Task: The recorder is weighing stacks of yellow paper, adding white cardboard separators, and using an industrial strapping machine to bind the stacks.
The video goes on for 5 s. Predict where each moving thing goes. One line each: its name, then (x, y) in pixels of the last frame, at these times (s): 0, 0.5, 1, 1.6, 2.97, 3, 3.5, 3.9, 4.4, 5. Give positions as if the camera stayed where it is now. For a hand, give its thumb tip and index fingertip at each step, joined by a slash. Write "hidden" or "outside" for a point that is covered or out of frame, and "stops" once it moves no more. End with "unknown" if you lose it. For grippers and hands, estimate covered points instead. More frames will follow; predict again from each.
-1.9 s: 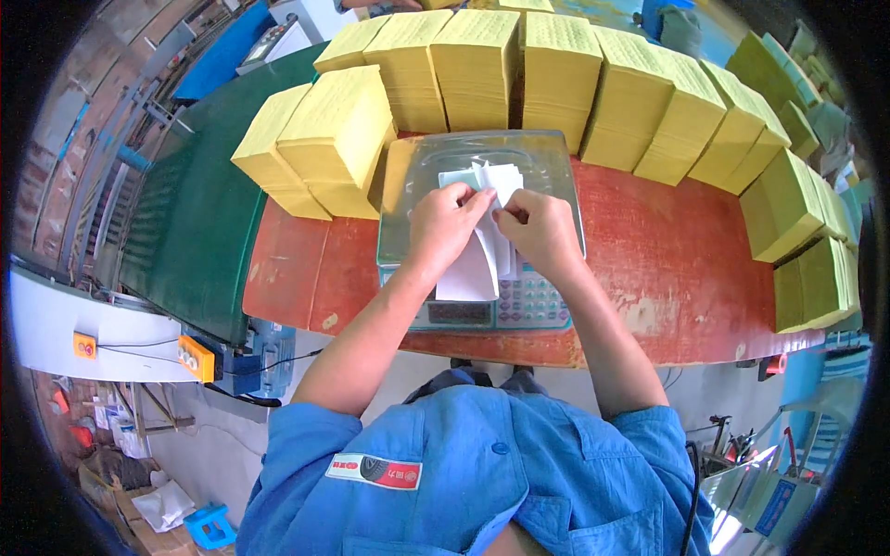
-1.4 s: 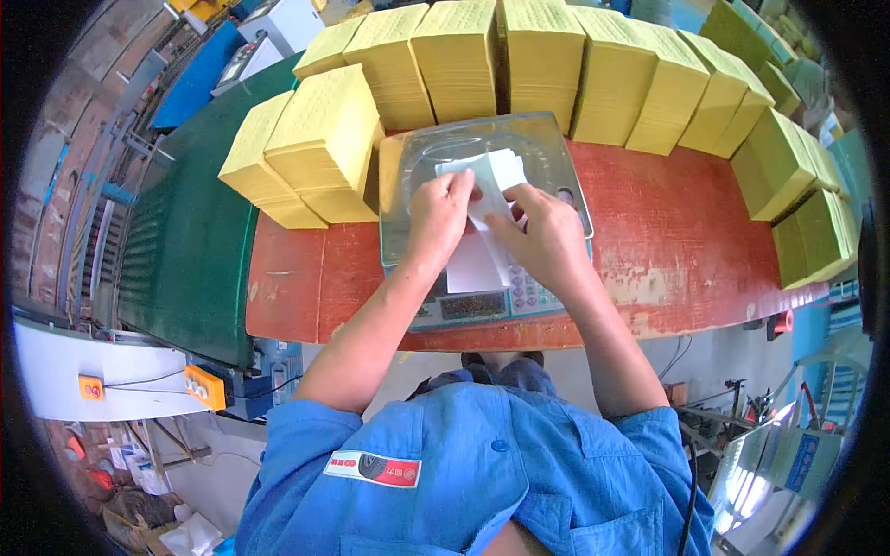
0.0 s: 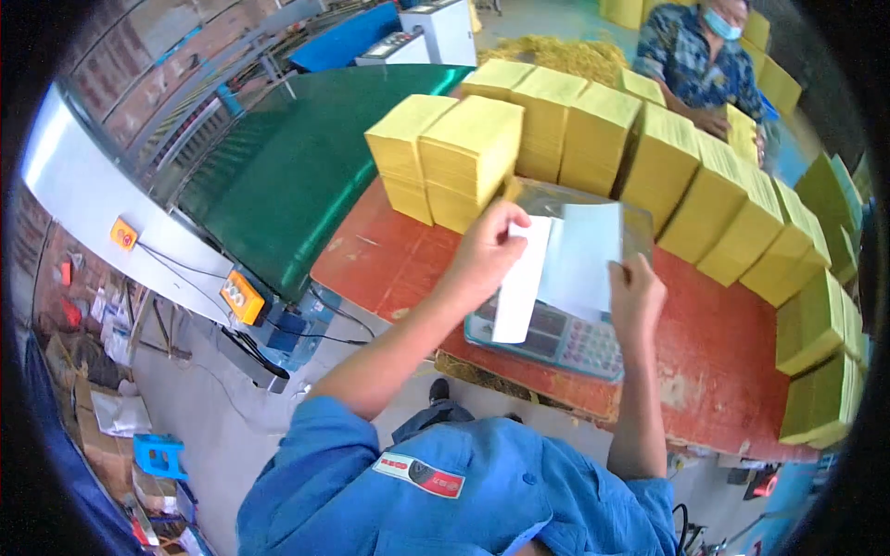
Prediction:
stack of yellow paper: (405, 156) (405, 156) (405, 156) (401, 150) (353, 266) (353, 266) (388, 314) (640, 403) (704, 391) (693, 393)
white cardboard separator: (520, 281) (412, 116) (433, 125) (432, 129) (339, 257) (341, 256) hidden hidden hidden hidden
white cardboard separator: (584, 259) (531, 225) (465, 254) (449, 259) (407, 331) (404, 330) (456, 366) (699, 468) (747, 421) (724, 422)
left hand: (521, 242)/(524, 227) (407, 91)/(410, 82) (415, 107)/(424, 103) (425, 101)/(432, 90) (355, 225)/(366, 188) (350, 227)/(359, 189) (330, 267)/(349, 257) (584, 367)/(589, 344) (661, 360)/(661, 350) (658, 343)/(664, 351)
right hand: (616, 266)/(624, 270) (556, 260)/(560, 246) (481, 276)/(493, 260) (464, 277)/(475, 263) (403, 347)/(400, 331) (402, 345)/(399, 330) (455, 386)/(458, 363) (676, 463)/(680, 449) (740, 424)/(734, 408) (722, 439)/(731, 414)

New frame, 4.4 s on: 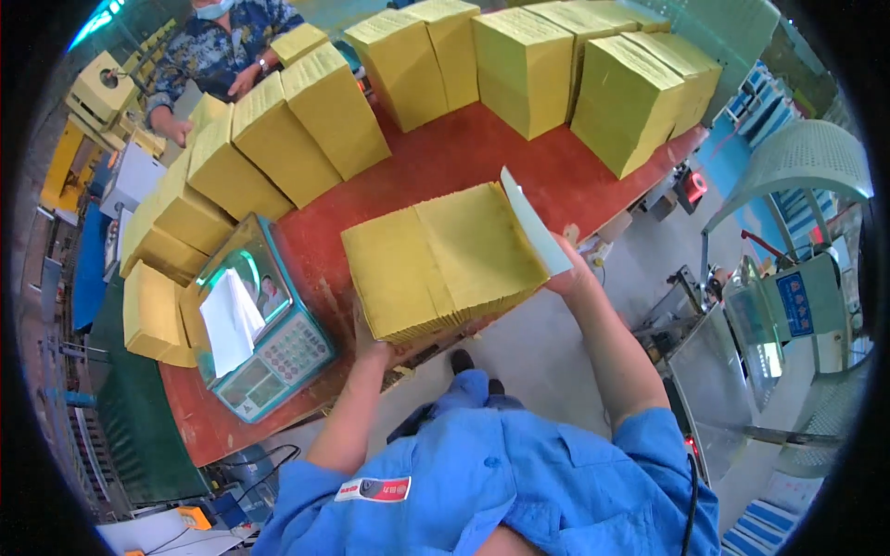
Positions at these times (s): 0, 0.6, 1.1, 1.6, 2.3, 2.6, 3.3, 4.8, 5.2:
stack of yellow paper: (445, 260) (437, 276) (438, 281) (432, 273) (435, 273) (443, 266) (428, 250) (703, 425) (714, 406)
white cardboard separator: (534, 224) (519, 245) hidden hidden hidden hidden hidden hidden hidden
left hand: (372, 290)/(378, 275) (336, 295)/(365, 282) (333, 297)/(362, 281) (334, 285)/(365, 269) (336, 283)/(372, 274) (355, 273)/(389, 261) (403, 330)/(388, 307) (720, 403)/(708, 397) (730, 383)/(712, 380)
right hand: (527, 236)/(505, 231) (533, 260)/(522, 230) (535, 258)/(518, 237) (514, 262)/(506, 240) (507, 239)/(493, 222) (516, 224)/(498, 212) (514, 258)/(504, 195) (737, 445)/(740, 430) (745, 433)/(737, 420)

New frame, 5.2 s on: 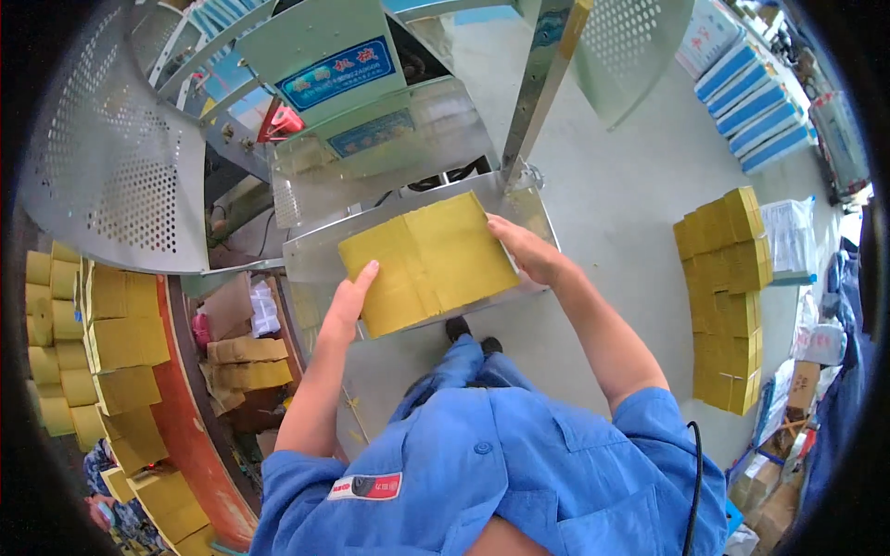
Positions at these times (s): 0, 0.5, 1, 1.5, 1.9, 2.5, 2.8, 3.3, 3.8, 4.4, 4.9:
stack of yellow paper: (428, 263) (429, 267) (425, 270) (423, 205) (427, 187) (420, 187) (425, 184) (428, 181) (418, 189) (429, 237) (429, 240)
white cardboard separator: hidden hidden hidden hidden hidden hidden hidden (477, 144) (468, 158) (489, 205) (493, 215)
red plastic strap: hidden hidden hidden hidden hidden (293, 224) (293, 224) (427, 164) (414, 180) (427, 226) (428, 233)
left hand: (374, 264)/(382, 270) (339, 277)/(366, 276) (343, 287)/(369, 274) (359, 215)/(380, 206) (373, 194)/(381, 184) (373, 196)/(377, 188) (376, 189)/(379, 183) (383, 181)/(388, 181) (357, 202)/(375, 195) (360, 249)/(360, 245) (368, 253)/(365, 255)
right hand: (490, 223)/(474, 221) (495, 230)/(480, 223) (497, 240)/(479, 228) (493, 170)/(477, 165) (496, 161)/(482, 160) (487, 162)/(475, 156) (488, 153)/(473, 151) (483, 155)/(513, 152) (482, 162)/(464, 165) (496, 215)/(492, 207) (501, 222)/(494, 215)

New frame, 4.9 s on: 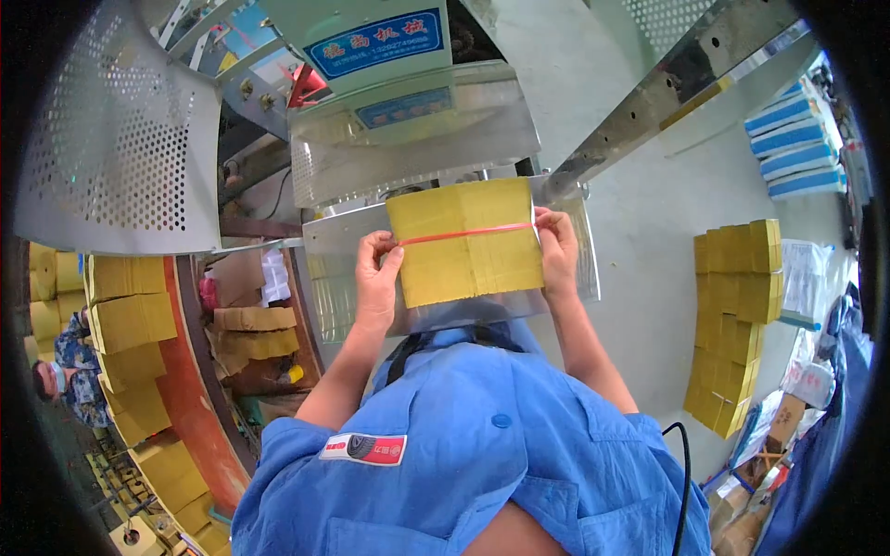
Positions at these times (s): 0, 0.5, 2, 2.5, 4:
stack of yellow paper: (466, 242) (459, 244) (735, 372) (757, 357) hidden
red plastic strap: (466, 234) (458, 238) (733, 372) (752, 357) hidden
left hand: (399, 249)/(395, 250) (379, 240)/(395, 239) (765, 335)/(751, 345) (777, 340)/(768, 334) (750, 357)/(742, 345)
right hand: (542, 231)/(537, 223) (528, 218)/(519, 223) (723, 399)/(722, 393) (748, 375)/(747, 372) (742, 340)/(738, 335)

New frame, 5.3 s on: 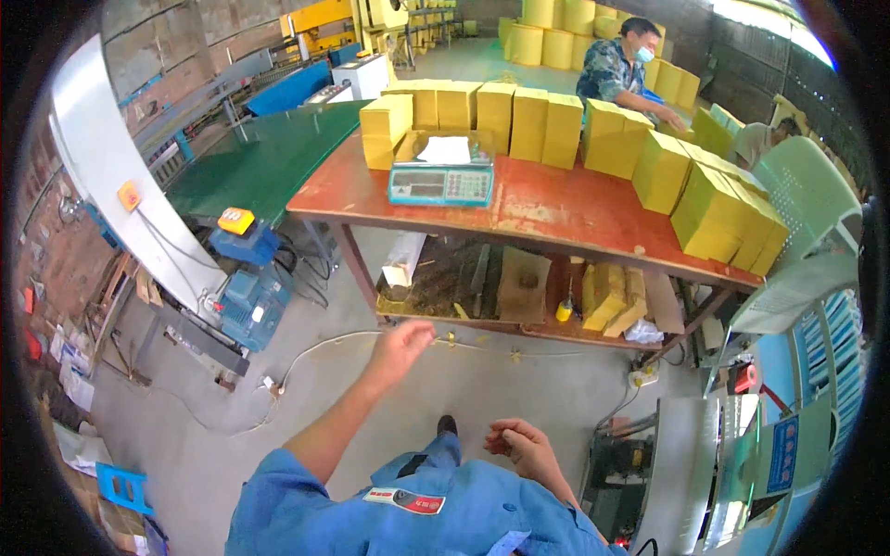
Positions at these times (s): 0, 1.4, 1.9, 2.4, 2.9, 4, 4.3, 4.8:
stack of yellow paper: (385, 131) (385, 131) (385, 131) (385, 131) (385, 131) (385, 131) (379, 140) (331, 174)
white cardboard separator: hidden (449, 159) (445, 149) (446, 154) (394, 104) (390, 117) (381, 130) (312, 163)
white cardboard separator: hidden hidden (457, 159) (457, 151) (466, 140) (387, 162) (371, 166) (354, 227)
left hand: (428, 337)/(431, 329) (458, 158)/(440, 148) (448, 152)/(450, 141) (450, 154)/(449, 148) (379, 98)/(368, 84) (398, 98)/(402, 91) (398, 112)/(402, 112) (337, 150)/(349, 143)
right hand: (507, 433)/(495, 425) (482, 156)/(474, 158) (473, 151)/(469, 149) (456, 149)/(464, 147) (484, 136)/(485, 141) (400, 160)/(400, 158) (387, 161)/(391, 154) (369, 224)/(367, 224)

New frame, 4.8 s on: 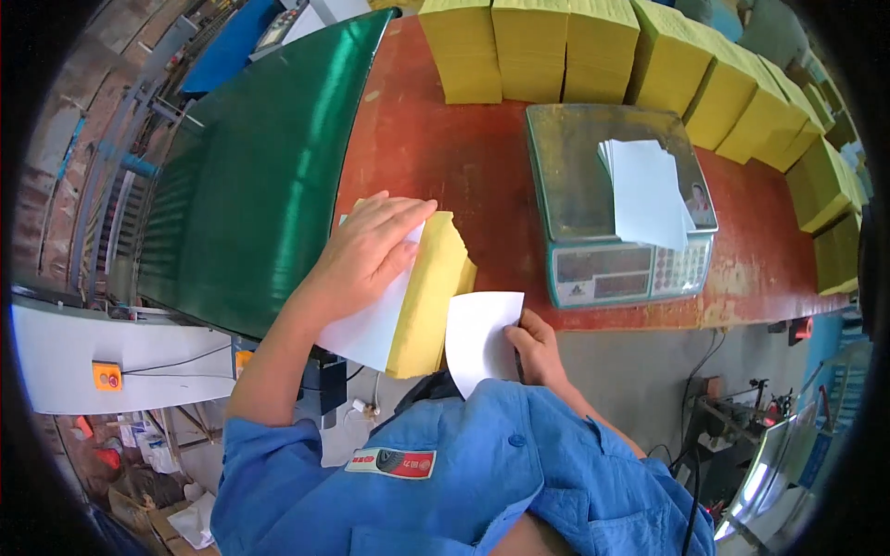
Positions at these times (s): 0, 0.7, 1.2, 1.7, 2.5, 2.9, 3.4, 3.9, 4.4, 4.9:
stack of yellow paper: (417, 295) (401, 292) (589, 342) (765, 309) (758, 281) (760, 282) (761, 280) (779, 306) (766, 462) (758, 493)
white cardboard separator: (370, 309) (367, 252) (427, 364) (705, 325) (716, 307) (720, 299) (719, 293) (743, 306) hidden hidden
white cardboard separator: (481, 339) (465, 339) (645, 389) (791, 341) (780, 283) (778, 283) (783, 281) (801, 316) hidden hidden
left hand: (410, 242)/(429, 205) (361, 241)/(352, 195) (476, 297)/(498, 266) (731, 296)/(735, 264) (721, 254)/(719, 254) (730, 257)/(724, 259) (733, 254)/(722, 257) (761, 285)/(743, 274) (751, 450)/(764, 435) (748, 484)/(750, 480)
right hand: (508, 331)/(499, 322) (482, 344)/(473, 324) (666, 390)/(667, 361) (791, 342)/(788, 323) (781, 298)/(780, 274) (782, 300)/(779, 284) (783, 287)/(777, 284) (802, 321)/(796, 308) (762, 493)/(765, 487) (745, 525)/(750, 522)

